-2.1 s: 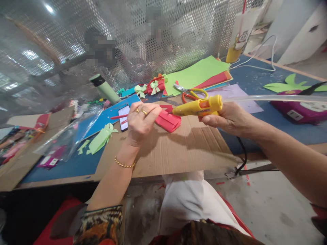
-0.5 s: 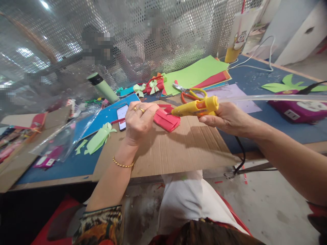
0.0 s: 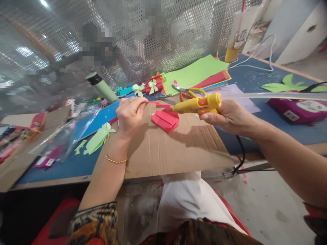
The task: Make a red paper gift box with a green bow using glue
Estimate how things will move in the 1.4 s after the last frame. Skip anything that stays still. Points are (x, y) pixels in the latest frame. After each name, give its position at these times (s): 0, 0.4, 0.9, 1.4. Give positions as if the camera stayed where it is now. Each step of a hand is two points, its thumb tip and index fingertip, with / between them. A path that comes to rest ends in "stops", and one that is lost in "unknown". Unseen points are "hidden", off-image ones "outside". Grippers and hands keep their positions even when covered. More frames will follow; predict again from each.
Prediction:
yellow hot glue gun: (200, 105) (210, 92) (211, 90) hidden
long red paper strip: (143, 104) (150, 105) (144, 115) (146, 111)
left hand: (145, 101)/(149, 105) (156, 105)/(154, 106) (156, 115)/(153, 118) (151, 110)/(148, 114)
right hand: (195, 116)/(205, 119) (204, 101)/(212, 117) (204, 96)/(215, 120) unknown

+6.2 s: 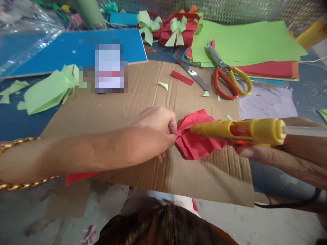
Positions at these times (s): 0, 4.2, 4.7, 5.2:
long red paper strip: (123, 161) (122, 159) (121, 154) (138, 135)
left hand: (170, 140)/(172, 139) (163, 136)/(170, 139) (164, 138)/(169, 138) (162, 138)/(165, 134)

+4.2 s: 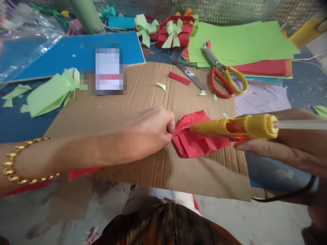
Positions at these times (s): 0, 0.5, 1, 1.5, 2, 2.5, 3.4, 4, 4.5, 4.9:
yellow hot glue gun: hidden hidden (300, 98) (259, 120) (264, 124) (271, 129) stops
folded red paper box: (198, 136) (198, 136) (198, 136) (198, 136) (198, 136) (197, 155) outside outside outside outside
long red paper strip: (123, 158) (121, 154) (137, 135) (134, 132) (134, 132) (131, 138) hidden hidden hidden hidden
left hand: (162, 136)/(168, 138) (163, 137)/(167, 137) (160, 137)/(164, 134) (155, 165)/(159, 163) (164, 194)/(176, 187) (183, 226)/(184, 190) outside outside outside outside

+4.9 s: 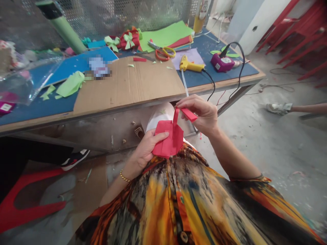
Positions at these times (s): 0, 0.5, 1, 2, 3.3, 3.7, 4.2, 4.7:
folded red paper box: (169, 139) (165, 135) (164, 131) (162, 128) (132, 83) (138, 88) stops
long red paper strip: (180, 109) (173, 113) (171, 115) (172, 120) (134, 68) (136, 79) (139, 78) (139, 77)
left hand: (174, 133)/(170, 132) (170, 128)/(168, 127) (168, 125)/(165, 122) (167, 122)/(163, 121) (135, 82)/(109, 67) (128, 75)/(127, 60) (137, 78)/(138, 81) (137, 76)/(132, 79)
right hand: (179, 110)/(176, 111) (179, 118)/(171, 122) (170, 123)/(174, 119) (171, 134)/(176, 133) (141, 72)/(139, 70) (138, 78)/(139, 80) (143, 77)/(142, 79) (143, 79)/(148, 82)

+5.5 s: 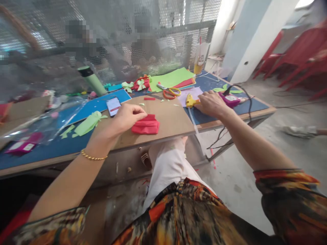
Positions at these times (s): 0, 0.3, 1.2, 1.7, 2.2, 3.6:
yellow hot glue gun: (193, 101) (193, 102) (169, 119) (166, 119) stops
right hand: (196, 104)/(198, 102) (198, 105)/(197, 104) (170, 126)/(177, 139) (166, 126)/(175, 139) stops

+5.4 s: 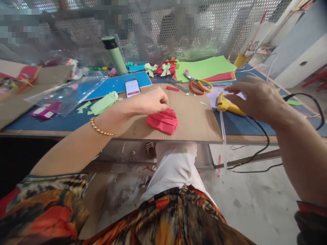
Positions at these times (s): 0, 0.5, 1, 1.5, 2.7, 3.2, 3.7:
long red paper strip: (168, 110) (165, 109) (164, 102) (167, 105) (170, 114) stops
left hand: (162, 110)/(161, 112) (164, 109)/(167, 105) (163, 115)/(161, 115) (170, 132)/(167, 121) stops
right hand: (222, 97)/(219, 95) (164, 108)/(166, 108) (164, 108)/(169, 105) (169, 112)/(174, 110) (177, 120)/(180, 124) (174, 121)/(179, 125) (173, 121)/(178, 126)

